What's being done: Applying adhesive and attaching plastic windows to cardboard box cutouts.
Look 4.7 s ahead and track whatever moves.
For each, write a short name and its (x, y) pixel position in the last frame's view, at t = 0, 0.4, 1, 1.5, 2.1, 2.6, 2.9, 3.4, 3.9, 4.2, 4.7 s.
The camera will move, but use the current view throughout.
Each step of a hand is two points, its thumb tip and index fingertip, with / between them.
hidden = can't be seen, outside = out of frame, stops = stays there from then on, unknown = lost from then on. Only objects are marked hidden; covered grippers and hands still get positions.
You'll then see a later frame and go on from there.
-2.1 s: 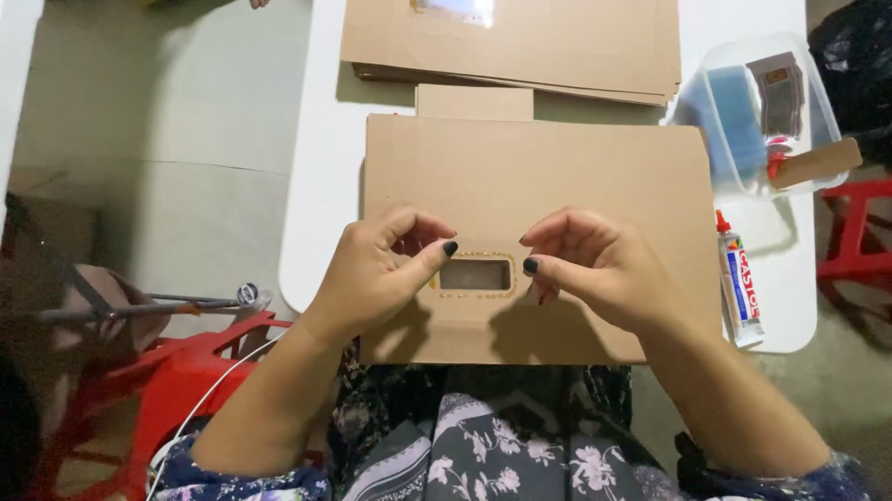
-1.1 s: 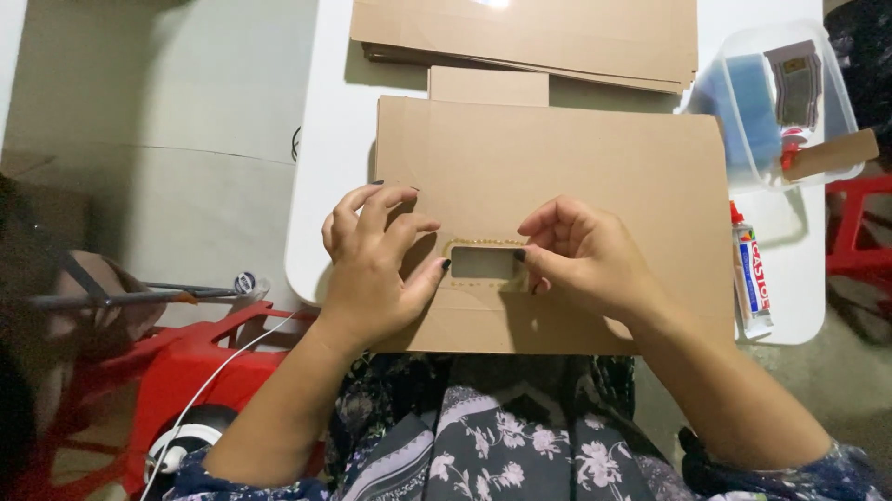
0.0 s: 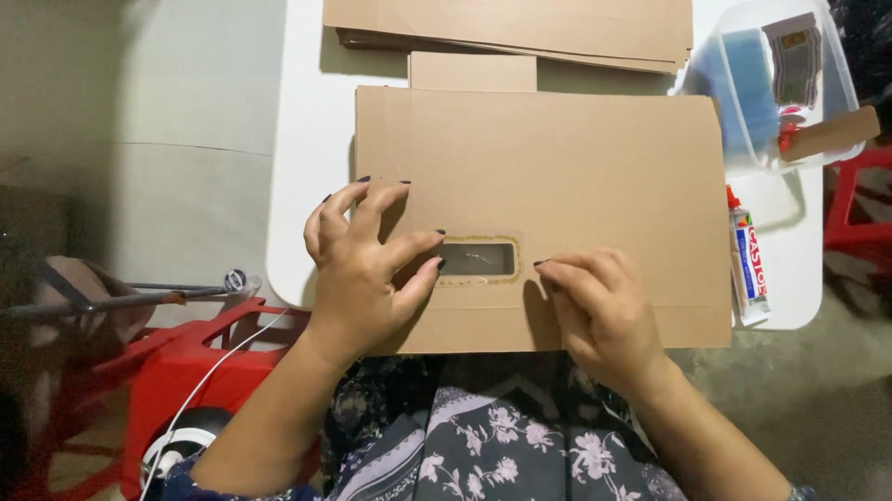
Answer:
left hand: (434, 260)/(435, 243) (436, 259)/(436, 240) (415, 250)/(424, 231) (458, 325)/(448, 291) (458, 325)/(445, 292) (458, 328)/(442, 293) (455, 331)/(435, 292) (455, 333)/(439, 292) (467, 335)/(438, 285) (465, 337)/(439, 284) (426, 255)/(414, 195)
right hand: (557, 284)/(542, 269) (544, 290)/(527, 283) (546, 291)/(524, 282) (549, 287)/(524, 284) (549, 287)/(523, 284) (552, 286)/(521, 283) (548, 287)/(523, 284) (546, 288)/(521, 285) (546, 287)/(520, 286) (548, 291)/(523, 281) (492, 298)/(472, 281)

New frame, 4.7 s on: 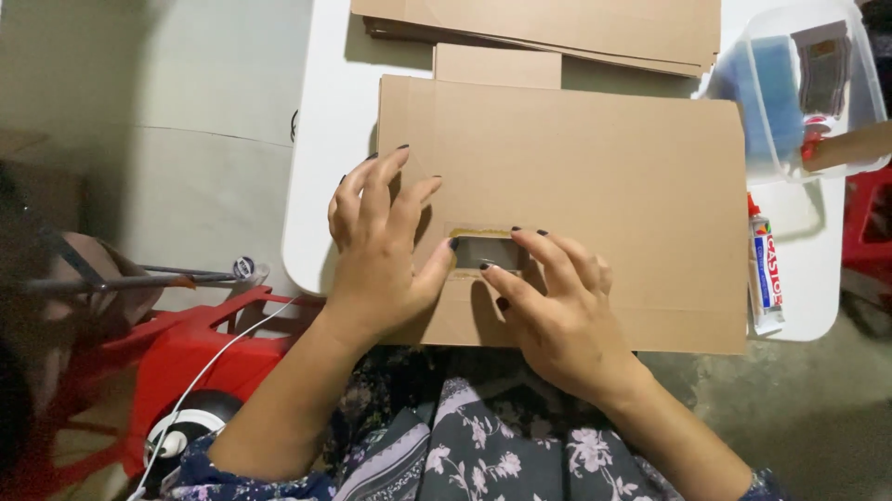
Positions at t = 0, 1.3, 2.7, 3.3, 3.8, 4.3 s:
left hand: (445, 248)/(437, 188) (448, 249)/(444, 241) (449, 247)/(447, 243) (448, 249)/(447, 240) (458, 270)/(441, 242) (482, 322)/(477, 284)
right hand: (509, 295)/(490, 276) (550, 276)/(528, 240) (550, 294)/(542, 255) (544, 292)/(533, 256) (545, 289)/(536, 251) (529, 321)/(520, 283)

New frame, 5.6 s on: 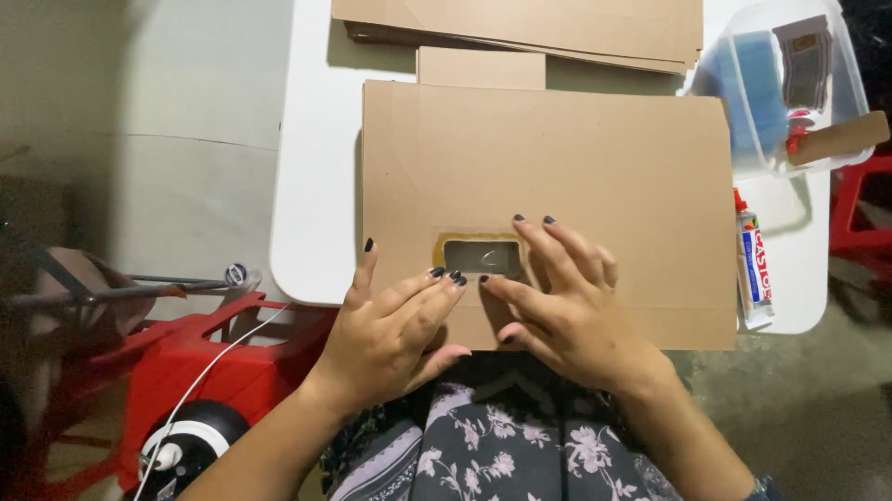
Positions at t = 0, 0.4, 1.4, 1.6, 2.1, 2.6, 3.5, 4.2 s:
left hand: (469, 346)/(459, 289) (472, 348)/(464, 289) (532, 360)/(502, 282) (532, 357)/(504, 280) (525, 375)/(500, 295) (426, 252)/(414, 185) (390, 262)/(355, 192) (406, 271)/(363, 194)
right hand: (502, 333)/(490, 286) (526, 328)/(520, 279) (572, 290)/(575, 290) (568, 299)/(552, 292) (545, 294)/(550, 283) (551, 284)/(547, 266) (682, 275)/(732, 228) (699, 284)/(759, 245)

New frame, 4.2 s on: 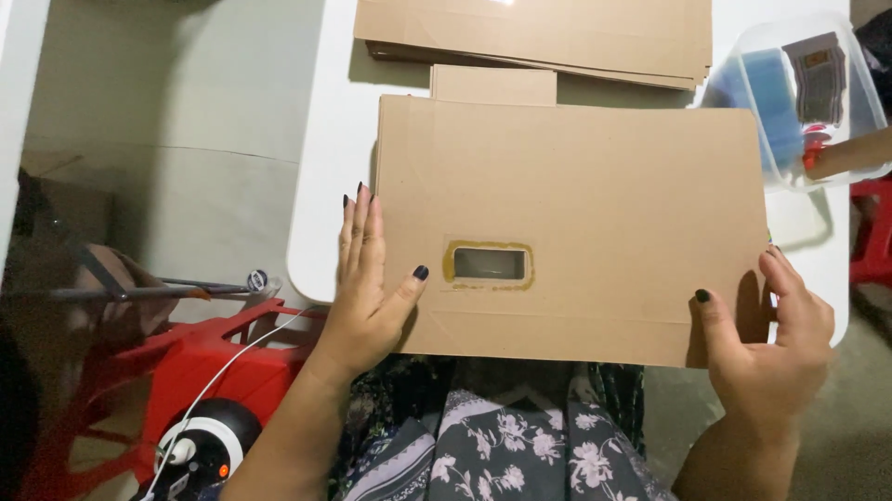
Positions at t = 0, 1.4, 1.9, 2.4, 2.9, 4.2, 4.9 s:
left hand: (416, 274)/(378, 200) (443, 293)/(442, 230) (442, 295)/(441, 230) (439, 293)/(440, 236) (437, 289)/(444, 238) (446, 280)/(451, 247) (521, 350)/(511, 296)
right hand: (708, 297)/(769, 259) (500, 296)/(487, 270) (471, 315)/(464, 275) (463, 315)/(453, 278) (475, 297)/(469, 254) (536, 322)/(524, 299) (547, 319)/(536, 287)

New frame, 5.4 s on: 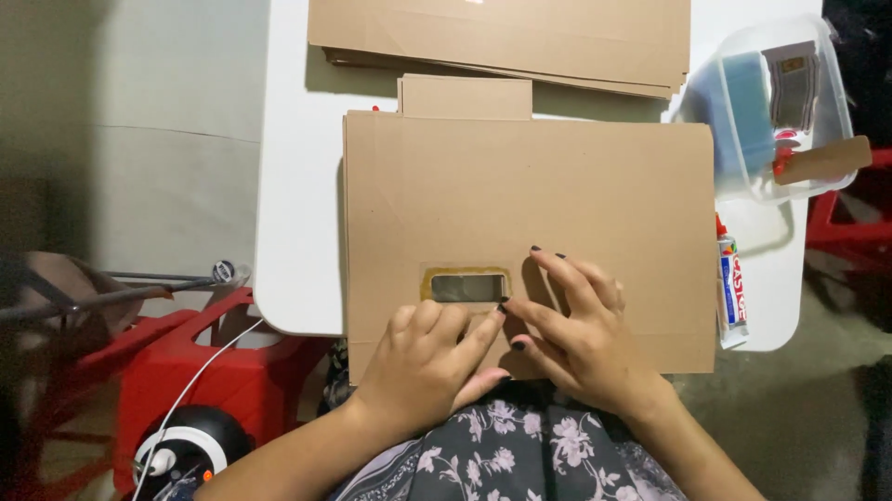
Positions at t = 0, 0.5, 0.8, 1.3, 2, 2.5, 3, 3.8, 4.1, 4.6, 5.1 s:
left hand: (505, 370)/(495, 315) (414, 296)/(426, 273) (414, 286)/(423, 278) (417, 284)/(425, 276) (411, 281)/(410, 275) (430, 267)/(406, 274) (422, 273)/(405, 280) (419, 301)/(407, 284) stops
right hand: (520, 336)/(510, 303) (479, 323)/(473, 278) (512, 320)/(502, 276) (480, 320)/(470, 273) (469, 329)/(457, 273) (471, 320)/(463, 276) (499, 319)/(496, 270) (448, 371)/(445, 320) (450, 365)/(444, 319) (445, 370)/(436, 318) (490, 362)/(477, 316)

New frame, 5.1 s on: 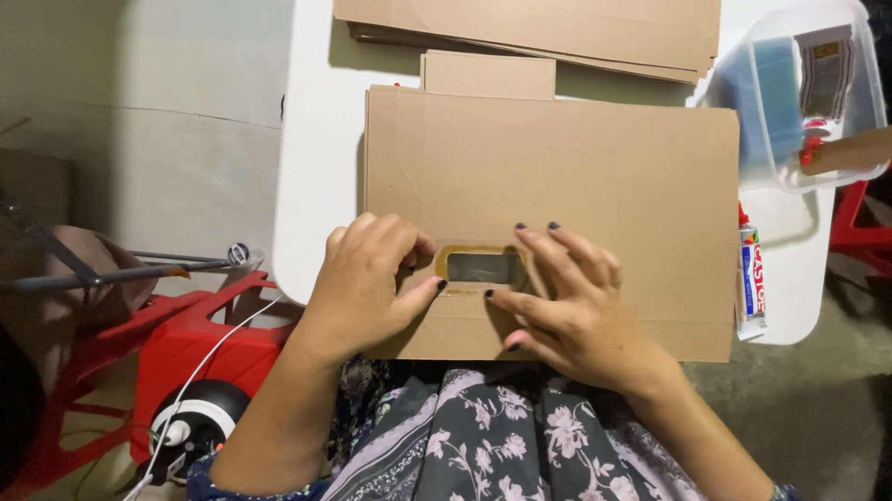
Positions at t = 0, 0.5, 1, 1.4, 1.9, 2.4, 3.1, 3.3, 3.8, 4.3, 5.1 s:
left hand: (435, 278)/(422, 263) (454, 288)/(429, 266) (513, 348)/(493, 275) (514, 341)/(491, 267) (636, 467)/(543, 436) (583, 491)/outside (529, 370)/(532, 332) (518, 372)/(523, 308) (510, 335)/(526, 313) (460, 314)/(448, 271) (439, 266)/(439, 245)
right hand: (506, 341)/(494, 295) (540, 338)/(532, 294) (536, 342)/(533, 285) (536, 332)/(530, 285) (534, 300)/(538, 249) (533, 301)/(537, 250) (541, 320)/(530, 287) (543, 290)/(531, 255) (532, 300)/(531, 252) (526, 312)/(532, 256) (470, 335)/(474, 263)

